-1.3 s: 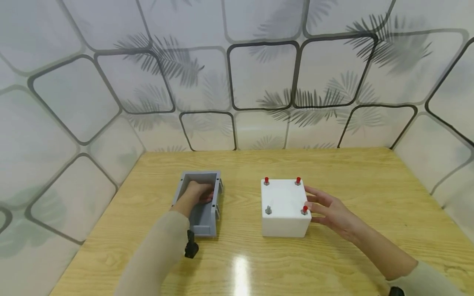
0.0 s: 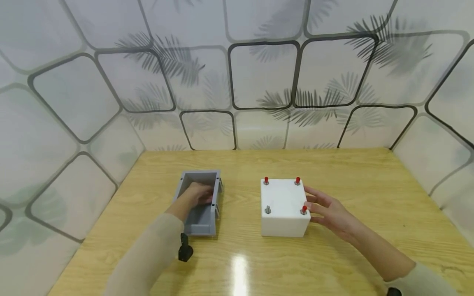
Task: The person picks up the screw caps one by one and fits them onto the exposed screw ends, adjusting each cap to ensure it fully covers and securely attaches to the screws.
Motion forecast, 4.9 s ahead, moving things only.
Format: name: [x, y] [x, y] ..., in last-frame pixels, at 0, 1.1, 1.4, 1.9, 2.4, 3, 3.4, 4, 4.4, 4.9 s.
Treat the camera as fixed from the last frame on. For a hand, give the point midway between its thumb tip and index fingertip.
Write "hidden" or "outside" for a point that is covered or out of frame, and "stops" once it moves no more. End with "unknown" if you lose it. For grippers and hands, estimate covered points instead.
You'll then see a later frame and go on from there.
small red screw cap: hidden hidden hidden hidden hidden [210, 175] [213, 169] [229, 174] [238, 180] [246, 186]
left hand: [215, 192] [215, 193] [215, 192] [215, 192] [214, 188] [211, 174] [215, 167] [229, 171] [239, 178] [247, 184]

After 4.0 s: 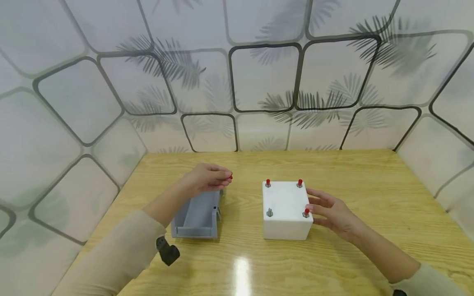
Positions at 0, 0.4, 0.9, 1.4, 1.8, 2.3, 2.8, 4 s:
small red screw cap: [230, 177] [240, 183] [248, 189] [257, 196] [264, 200] [268, 205] [270, 208] [272, 212]
left hand: [231, 174] [240, 181] [249, 187] [257, 193] [264, 198] [268, 203] [271, 205] [273, 210]

